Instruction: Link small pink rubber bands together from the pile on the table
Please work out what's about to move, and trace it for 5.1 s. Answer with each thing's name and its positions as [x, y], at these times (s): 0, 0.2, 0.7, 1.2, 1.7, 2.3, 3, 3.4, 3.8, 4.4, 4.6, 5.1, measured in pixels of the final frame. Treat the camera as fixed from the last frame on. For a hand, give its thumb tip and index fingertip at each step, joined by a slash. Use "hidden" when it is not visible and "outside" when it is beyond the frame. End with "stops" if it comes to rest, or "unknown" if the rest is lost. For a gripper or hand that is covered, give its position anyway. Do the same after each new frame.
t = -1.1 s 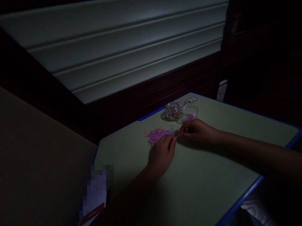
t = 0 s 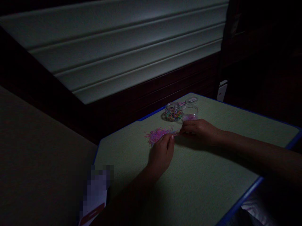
right hand: [185, 136]/[181, 136] [185, 136]/[181, 136] [185, 136]/[181, 136] [184, 132]/[179, 129] [183, 133]/[180, 133] [184, 137]/[180, 136] [185, 136]/[182, 136] [186, 137]/[182, 137] [186, 137]/[182, 137] [184, 137]/[179, 134] [183, 137]/[179, 134] [183, 135]/[181, 136]

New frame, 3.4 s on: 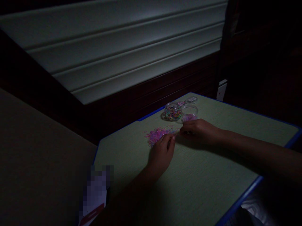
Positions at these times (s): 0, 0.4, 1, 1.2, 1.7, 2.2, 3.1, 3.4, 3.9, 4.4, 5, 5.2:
small pink rubber band link: [177, 134] [177, 134] [176, 134] [176, 134] [177, 136] [178, 136] [193, 112] [192, 112] [190, 115] hidden hidden hidden
left hand: [174, 139]/[175, 138] [174, 139]/[175, 138] [172, 139]/[174, 138] [172, 139]/[174, 139] [174, 140]/[175, 140] [175, 141]/[176, 140] [174, 142]/[176, 144] stops
right hand: [185, 136]/[182, 137] [186, 137]/[181, 137] [184, 137]/[179, 133] [183, 137]/[178, 133] [183, 135]/[180, 136] [185, 134]/[181, 135] [196, 111]/[194, 112] [196, 112]/[194, 111] [194, 113]/[191, 112] [187, 128]/[184, 126] [185, 128]/[187, 129] [187, 128]/[187, 129]

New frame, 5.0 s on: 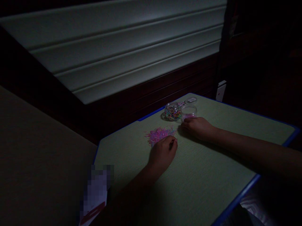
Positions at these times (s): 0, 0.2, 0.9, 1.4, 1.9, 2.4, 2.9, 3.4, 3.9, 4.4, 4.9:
left hand: [175, 141]/[176, 144] [176, 141]/[177, 143] [175, 140]/[176, 143] [174, 137]/[173, 132] [173, 138]/[175, 136] [173, 138]/[174, 136] [173, 139]/[174, 137] [173, 139]/[175, 137] [173, 139]/[174, 137] stops
right hand: [185, 128]/[187, 129] [187, 128]/[186, 129] [186, 127]/[187, 129] [184, 132]/[182, 133] [184, 134]/[181, 134] [184, 133]/[180, 134] [182, 131]/[182, 133] [182, 135]/[180, 135] [183, 135]/[179, 136] [183, 133]/[180, 135] [183, 131]/[180, 131]

